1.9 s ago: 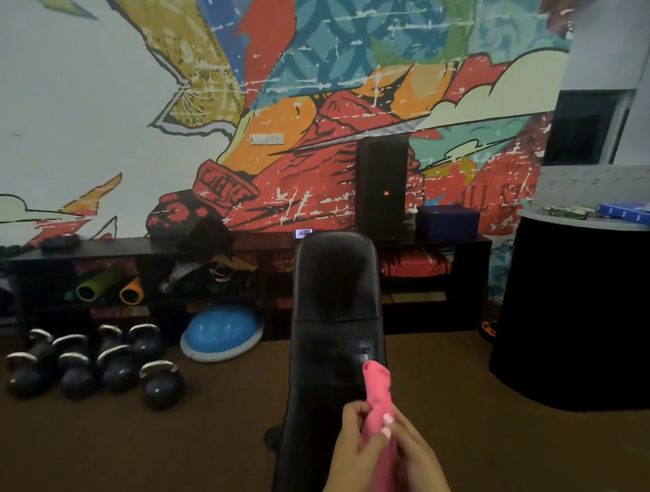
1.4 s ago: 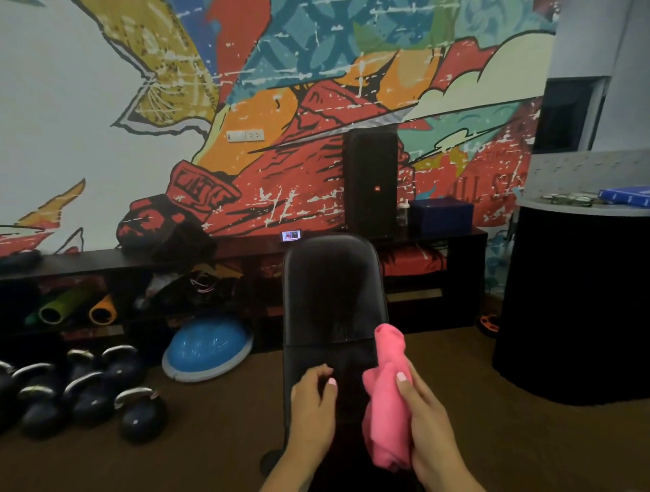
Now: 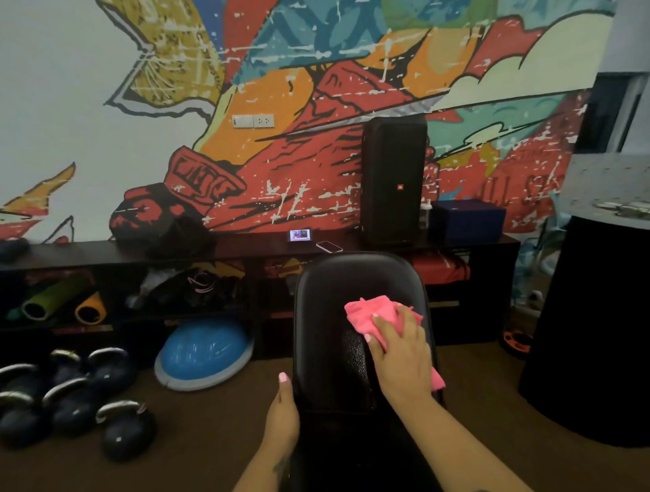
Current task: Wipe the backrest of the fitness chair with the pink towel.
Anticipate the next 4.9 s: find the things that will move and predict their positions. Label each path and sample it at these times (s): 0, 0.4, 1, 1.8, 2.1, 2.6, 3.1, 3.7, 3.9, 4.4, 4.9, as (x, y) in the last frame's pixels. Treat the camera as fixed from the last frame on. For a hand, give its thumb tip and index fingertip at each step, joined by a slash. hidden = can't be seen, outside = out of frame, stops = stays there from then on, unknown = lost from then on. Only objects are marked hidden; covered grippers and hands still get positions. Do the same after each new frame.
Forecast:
pink towel: (388, 327) (390, 315) (389, 299) (405, 311) (378, 304) (372, 297) (367, 286) (361, 285) (354, 262) (343, 263) (337, 270)
right hand: (369, 341)/(376, 321) (385, 321)/(383, 308) (383, 295)/(386, 284) (405, 319)/(404, 310) (380, 315)/(376, 308) (374, 305)/(362, 300) (370, 289)/(357, 286) (367, 289)/(350, 287) (358, 265)/(345, 262) (345, 265)/(331, 260) (338, 276)/(322, 269)

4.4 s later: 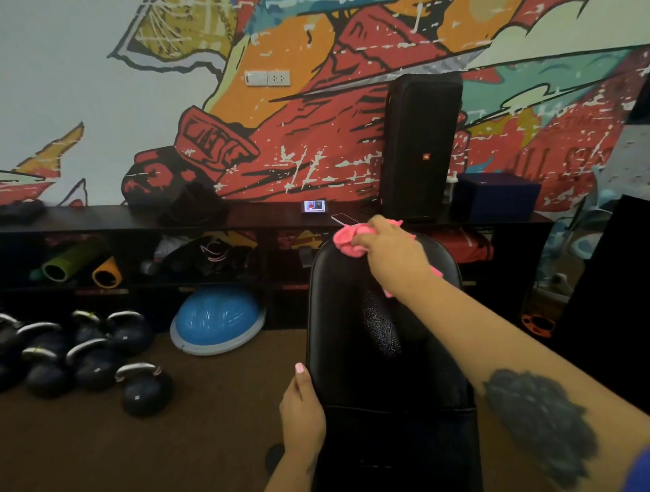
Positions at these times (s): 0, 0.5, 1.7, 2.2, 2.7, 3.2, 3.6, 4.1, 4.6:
pink towel: (368, 244) (360, 252) (365, 284) (361, 255) (367, 255) (421, 270) (428, 285) (456, 297) (469, 310)
left hand: (298, 362)/(322, 376) (297, 362)/(318, 372) (299, 360)/(322, 375) (299, 361)/(321, 373) (298, 360)/(321, 375) (300, 361)/(323, 376) (299, 362)/(318, 371) (298, 362)/(314, 371) (297, 362)/(310, 370)
right hand: (370, 246)/(353, 239) (361, 259)/(342, 250) (378, 298)/(347, 293) (367, 265)/(344, 258) (376, 263)/(351, 257) (426, 280)/(400, 275) (436, 297)/(411, 294) (463, 312)/(438, 306) (479, 326)/(454, 312)

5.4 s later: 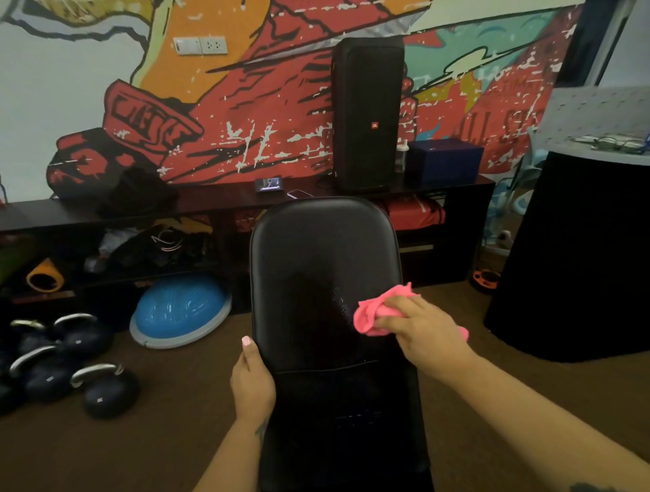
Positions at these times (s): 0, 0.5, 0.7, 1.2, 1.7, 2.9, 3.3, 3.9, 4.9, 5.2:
pink towel: (389, 311) (402, 317) (394, 293) (390, 314) (371, 324) (357, 310) (364, 304) (328, 314) (325, 307) (315, 274)
right hand: (400, 331)/(376, 327) (412, 336)/(387, 334) (405, 312)/(380, 303) (401, 338)/(378, 329) (375, 353)/(351, 345) (356, 330)/(337, 327) (366, 323)/(346, 320) (328, 337)/(307, 334) (329, 327)/(308, 323) (317, 293)/(293, 281)

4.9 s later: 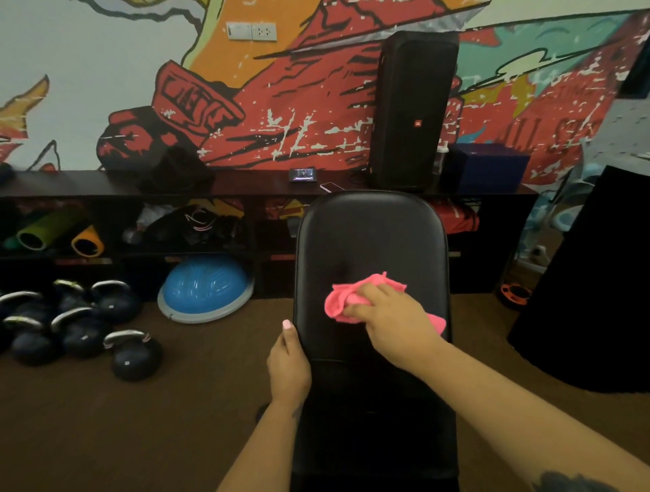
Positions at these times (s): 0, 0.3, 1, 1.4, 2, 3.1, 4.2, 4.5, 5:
pink towel: (369, 300) (362, 267) (360, 286) (340, 313) (351, 306) (324, 293) (376, 331) (370, 341) (386, 347)
left hand: (286, 319)/(306, 330) (286, 319)/(306, 330) (287, 319)/(307, 327) (282, 323)/(305, 330) (288, 334)/(304, 329) (282, 346)/(298, 353) (282, 346)/(301, 351) stops
right hand: (371, 321)/(349, 315) (362, 286)/(339, 271) (365, 306)/(345, 304) (341, 337)/(316, 333) (354, 334)/(334, 327) (322, 315)/(293, 303) (378, 352)/(357, 352) (371, 367)/(347, 361) (383, 364)/(357, 354)

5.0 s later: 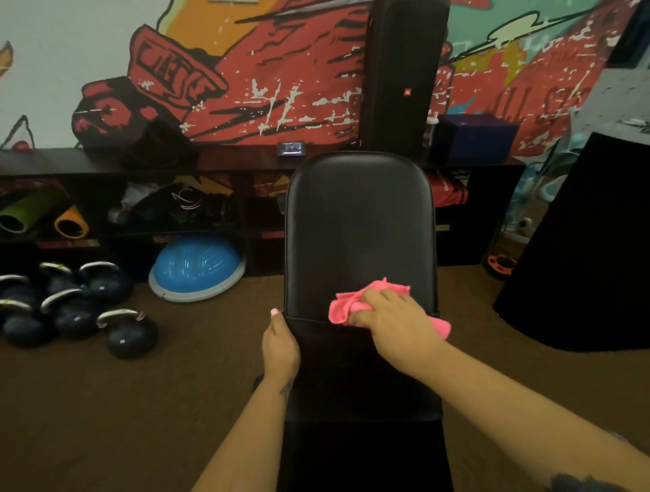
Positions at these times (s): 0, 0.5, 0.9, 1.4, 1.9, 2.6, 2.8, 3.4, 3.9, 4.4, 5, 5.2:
pink towel: (375, 303) (406, 304) (410, 304) (436, 301) (441, 308) (436, 342) (429, 335) (442, 335) (438, 339) (414, 341) (426, 362) (404, 351)
left hand: (274, 308)/(297, 315) (273, 307)/(291, 319) (273, 307)/(287, 320) (273, 308)/(286, 320) (272, 308)/(283, 321) (274, 308)/(280, 321) (272, 309)/(281, 322) (272, 309)/(280, 322) (271, 310)/(280, 322) (307, 303)/(296, 308) (320, 314)/(306, 307) (316, 312)/(305, 307)
right hand: (372, 319)/(347, 312) (407, 323)/(387, 322) (413, 327)/(392, 326) (439, 322)/(418, 315) (450, 337)/(431, 315) (443, 362)/(420, 338) (426, 354)/(410, 325) (445, 342)/(427, 319) (437, 349)/(425, 326) (406, 350)/(396, 329) (418, 346)/(427, 334) (392, 364)/(400, 347)

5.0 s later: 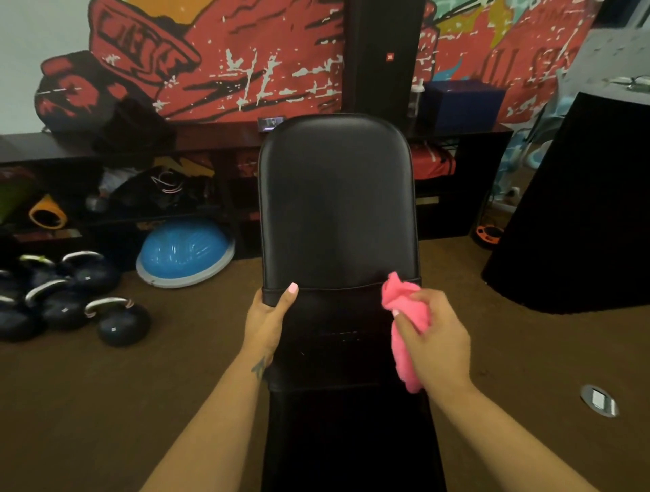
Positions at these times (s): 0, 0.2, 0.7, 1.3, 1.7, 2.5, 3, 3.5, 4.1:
pink towel: (406, 325) (386, 316) (360, 334) (349, 305) (324, 307) (314, 340) (309, 329) (320, 317) (328, 316)
left hand: (299, 284)/(287, 280) (295, 283)/(286, 279) (287, 279)/(283, 276) (276, 278)/(286, 285) (268, 325)/(291, 333) (265, 337)/(291, 348) (264, 338)/(293, 350) (265, 344)/(293, 350) (262, 342)/(286, 352)
right hand: (398, 310)/(407, 297) (375, 329)/(383, 313) (354, 346)/(355, 326) (345, 309)/(347, 293) (324, 311)/(320, 296) (311, 351)/(307, 349) (308, 342)/(304, 336) (322, 331)/(317, 323) (322, 337)/(318, 327)

